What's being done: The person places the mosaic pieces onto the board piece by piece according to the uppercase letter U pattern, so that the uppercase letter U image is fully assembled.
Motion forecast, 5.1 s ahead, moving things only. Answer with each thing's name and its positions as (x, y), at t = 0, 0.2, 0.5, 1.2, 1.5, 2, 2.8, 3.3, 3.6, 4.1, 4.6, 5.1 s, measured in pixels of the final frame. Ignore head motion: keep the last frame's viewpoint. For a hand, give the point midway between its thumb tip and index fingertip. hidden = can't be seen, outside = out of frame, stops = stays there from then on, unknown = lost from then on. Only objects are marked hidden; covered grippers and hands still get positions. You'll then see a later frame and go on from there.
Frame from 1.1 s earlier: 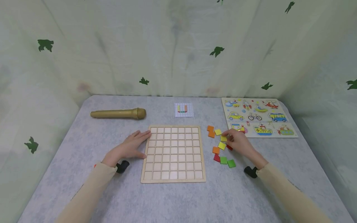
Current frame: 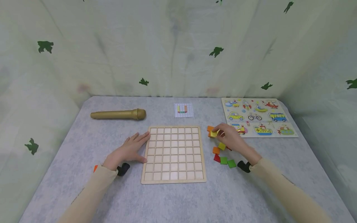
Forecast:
yellow square tile: (214, 134) (204, 132) (187, 131) (163, 136) (160, 137) stops
yellow square tile: (222, 146) (222, 146) (222, 146) (222, 146) (222, 146) (222, 146) (222, 146) (222, 146) (222, 146) (222, 145) (212, 139) (181, 140)
right hand: (209, 135) (199, 132) (182, 132) (158, 135) (155, 136) (154, 137) (189, 128) (216, 137) (217, 144) (215, 145) (206, 140) (175, 140)

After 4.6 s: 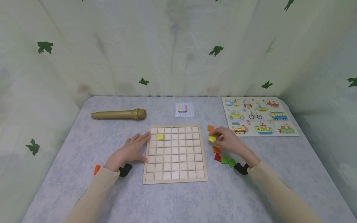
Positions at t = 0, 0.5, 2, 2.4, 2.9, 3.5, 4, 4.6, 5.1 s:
yellow square tile: (213, 139) (181, 140) (160, 144) stops
yellow square tile: (218, 131) (218, 131) (218, 131) (218, 131) (218, 131) (218, 131) (218, 133) (212, 131) (183, 139)
right hand: (206, 140) (175, 139) (154, 143) (164, 137) (206, 126) (214, 131) (213, 133) (206, 132) (178, 140)

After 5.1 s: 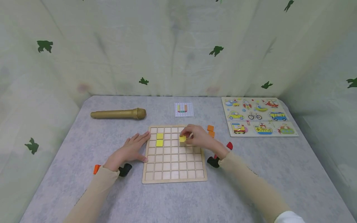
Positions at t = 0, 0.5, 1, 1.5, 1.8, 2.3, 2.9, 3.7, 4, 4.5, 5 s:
yellow square tile: (182, 139) (162, 147) (159, 150) stops
right hand: (177, 140) (157, 148) (154, 150) (154, 151) (158, 148) (198, 138) (222, 142) (216, 150) (213, 154) (210, 158) (207, 153)

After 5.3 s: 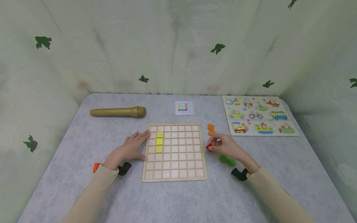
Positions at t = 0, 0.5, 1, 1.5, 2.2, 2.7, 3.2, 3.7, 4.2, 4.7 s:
red quarter-circle tile: (209, 147) (200, 140) (194, 139) (188, 140) (171, 147) (161, 154) (160, 156) stops
right hand: (203, 147) (192, 141) (188, 138) (181, 141) (166, 146) (156, 152) (154, 154) (155, 153) (155, 157) (168, 150)

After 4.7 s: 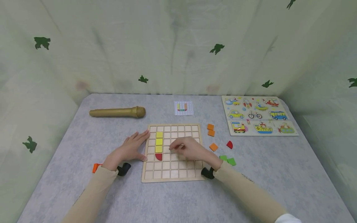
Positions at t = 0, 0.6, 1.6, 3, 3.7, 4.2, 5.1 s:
green square tile: (223, 158) (223, 158) (223, 159) (209, 153) (172, 155) (167, 156) (166, 157)
right hand: (168, 150) (214, 141) (218, 160) (202, 154) (165, 155) (160, 157) (170, 152)

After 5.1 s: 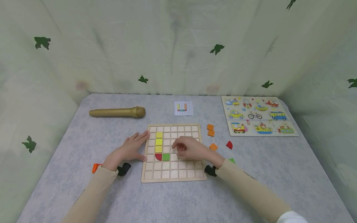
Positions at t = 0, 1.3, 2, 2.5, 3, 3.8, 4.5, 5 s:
green square tile: (232, 160) (231, 163) (216, 156) (190, 154) (177, 156) (173, 157) stops
right hand: (170, 152) (224, 163) (210, 157) (183, 155) (170, 157) (168, 157) (211, 144) (227, 143)

